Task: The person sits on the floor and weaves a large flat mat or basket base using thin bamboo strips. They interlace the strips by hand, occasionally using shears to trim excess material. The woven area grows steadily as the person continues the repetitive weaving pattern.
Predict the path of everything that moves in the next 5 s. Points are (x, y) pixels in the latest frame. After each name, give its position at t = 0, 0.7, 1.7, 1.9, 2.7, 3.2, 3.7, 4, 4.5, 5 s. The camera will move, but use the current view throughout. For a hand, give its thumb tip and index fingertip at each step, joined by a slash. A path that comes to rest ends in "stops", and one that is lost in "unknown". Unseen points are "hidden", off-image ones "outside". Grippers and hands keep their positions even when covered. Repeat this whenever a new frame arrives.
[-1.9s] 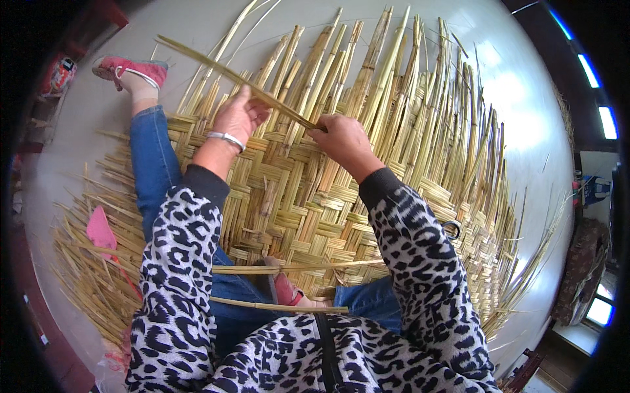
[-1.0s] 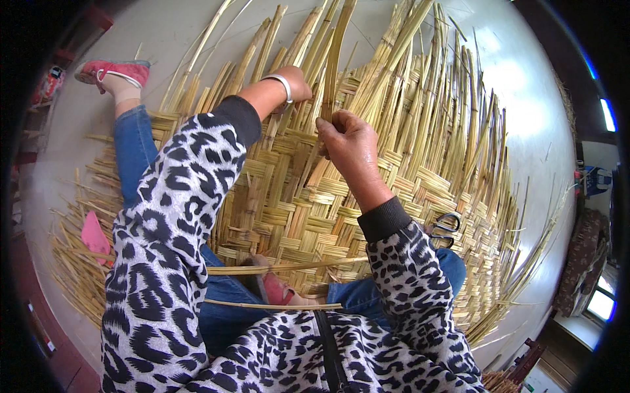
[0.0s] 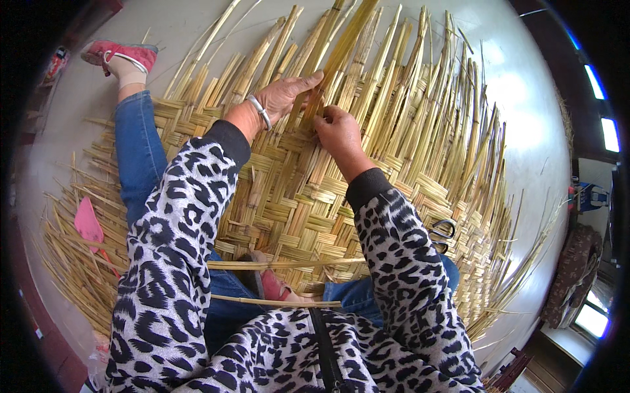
flat bamboo strip: (335, 61) (243, 108) (260, 55) (275, 59) (292, 59) (222, 55) (183, 95) (184, 96) (168, 86) (201, 54)
left hand: (320, 80)/(322, 92) (243, 101)/(246, 95) (261, 81)/(263, 72) (269, 84)/(268, 78) (290, 81)/(282, 76) (240, 64)/(250, 59) (217, 98)/(219, 92) (193, 93)/(193, 88) (189, 89)/(191, 84) (230, 82)/(219, 78)
right hand: (316, 117)/(322, 115) (311, 125)/(316, 119) (276, 102)/(283, 105) (276, 102)/(286, 101) (283, 101)/(289, 105) (271, 110)/(277, 103) (272, 117)/(277, 105) (276, 126)/(271, 113) (217, 101)/(229, 99) (228, 91)/(236, 93)

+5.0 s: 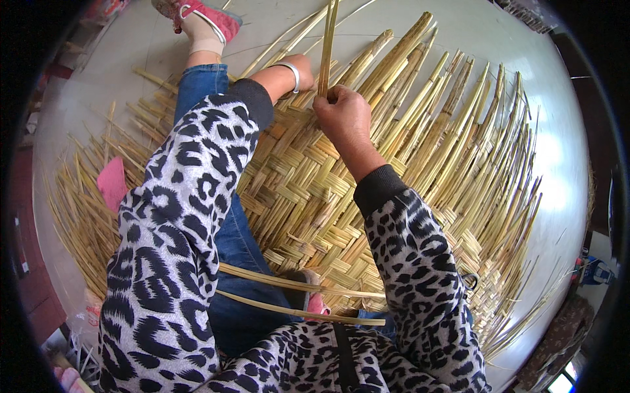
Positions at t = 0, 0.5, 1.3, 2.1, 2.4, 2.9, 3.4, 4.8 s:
flat bamboo strip: (326, 54) (347, 62) (279, 60) (262, 86) (254, 83) stops
long split bamboo strip: (281, 282) (281, 282) (281, 282) (281, 282) (294, 266) (316, 262) (345, 277) (388, 285)
left hand: (313, 85)/(300, 76) (318, 92)/(309, 82) (293, 68)/(296, 66) (262, 101)/(255, 87) (288, 170)/(286, 151) (293, 278)/(277, 270) (318, 299)/(319, 285) (336, 306)/(324, 303)
right hand: (321, 98)/(326, 102) (325, 97)/(329, 102) (313, 107)/(316, 101) (330, 159)/(324, 142) (373, 288)/(377, 274) (384, 294)/(391, 291) (411, 302)/(415, 299) (454, 315)/(452, 300)

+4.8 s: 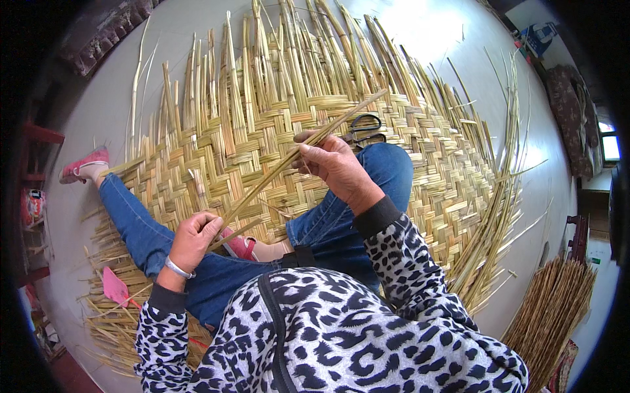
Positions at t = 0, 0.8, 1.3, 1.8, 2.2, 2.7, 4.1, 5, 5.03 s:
long split bamboo strip: (264, 183) (262, 188) (258, 189) (264, 184) (270, 184) (277, 182) (273, 191) (193, 188) (193, 186)
left hand: (221, 221)/(220, 228) (223, 227)/(220, 230) (226, 219)/(224, 232) (231, 205)/(227, 219) (234, 214)/(222, 224) (229, 218)/(219, 225) (263, 200)/(248, 197) (145, 201)/(156, 195) (144, 201)/(154, 195)
right hand: (304, 144)/(297, 140) (300, 149)/(296, 147) (310, 141)/(307, 143) (296, 151)/(289, 153) (316, 139)/(311, 138) (329, 133)/(327, 128) (443, 128)/(431, 124) (333, 125)/(319, 123) (334, 125)/(320, 124)

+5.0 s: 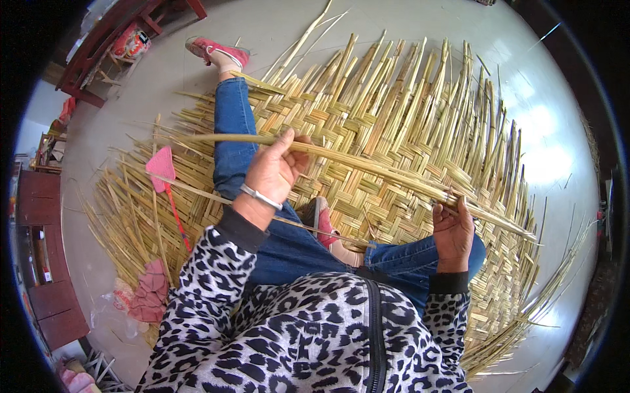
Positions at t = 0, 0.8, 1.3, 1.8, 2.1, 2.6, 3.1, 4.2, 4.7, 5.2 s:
long split bamboo strip: (354, 161) (388, 186) (387, 187) (368, 176) (371, 178) (382, 186) (358, 171) (368, 179) (373, 180) (457, 126)
left hand: (290, 131)/(302, 134) (324, 155)/(327, 163) (320, 155)/(319, 162) (301, 143)/(301, 144) (305, 145)/(306, 148) (310, 142)/(307, 146) (316, 145)/(320, 151) (287, 138)/(285, 139) (275, 126)/(272, 126) (301, 96)/(301, 101)
right hand: (467, 201)/(458, 192) (469, 214)/(466, 207) (474, 218)/(470, 209) (471, 225)/(467, 220) (481, 228)/(477, 220) (489, 236)/(483, 223) (462, 225)/(456, 215) (478, 233)/(472, 224) (489, 239)/(481, 231) (553, 252)/(550, 242)

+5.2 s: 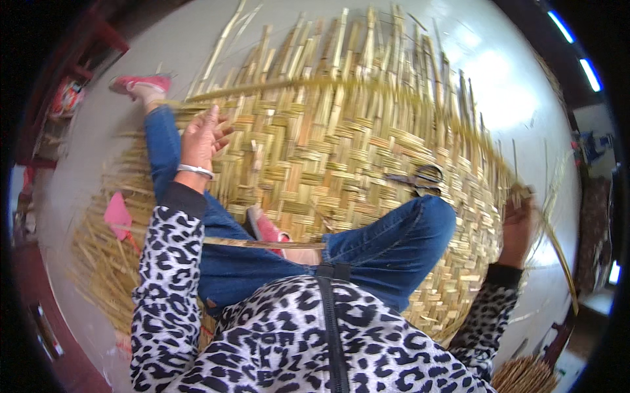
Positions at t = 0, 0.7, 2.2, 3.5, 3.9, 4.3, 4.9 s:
long split bamboo strip: (394, 90) (466, 138) (389, 93) (376, 82) (372, 84) (375, 83) (361, 117)
left hand: (215, 110)/(218, 114) (326, 88)/(319, 92) (357, 66)/(343, 78) (346, 53)/(354, 57) (346, 58)/(348, 62) (347, 56)/(349, 59) (275, 93)/(270, 97)
right hand: (532, 201)/(527, 190) (472, 127)/(464, 130) (390, 89)/(380, 96) (383, 96)/(380, 94) (387, 100)/(385, 95) (387, 96)/(384, 100) (389, 122)/(393, 124)

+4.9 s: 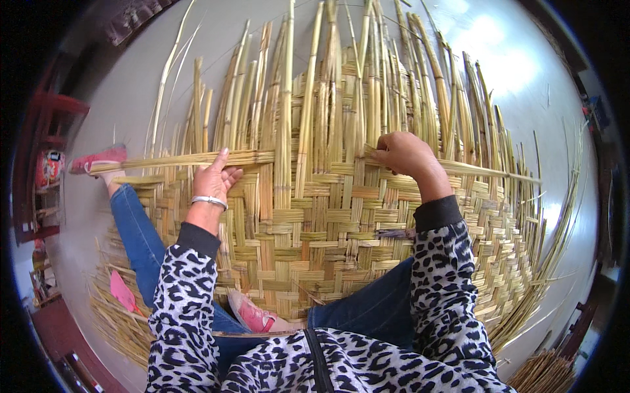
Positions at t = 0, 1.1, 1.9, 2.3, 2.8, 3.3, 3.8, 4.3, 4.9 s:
long split bamboo strip: (340, 155) (349, 155) (360, 159) (246, 159) (259, 120) (264, 121) (266, 123) (269, 114) (270, 105)
left hand: (227, 147)/(225, 151) (166, 152)/(176, 152) (184, 154)/(191, 152) (179, 149)/(189, 147) (249, 114)/(240, 108) (242, 121)/(240, 111) (256, 130)/(252, 128) (264, 129)/(256, 135) (259, 128)/(259, 125)
right hand: (379, 154)/(384, 154) (367, 153)/(380, 153) (368, 153)/(382, 147) (266, 163)/(268, 146) (268, 144)/(277, 143) (270, 142)/(279, 142) (270, 142)/(281, 142) (270, 142)/(280, 143) (269, 139)/(275, 136)

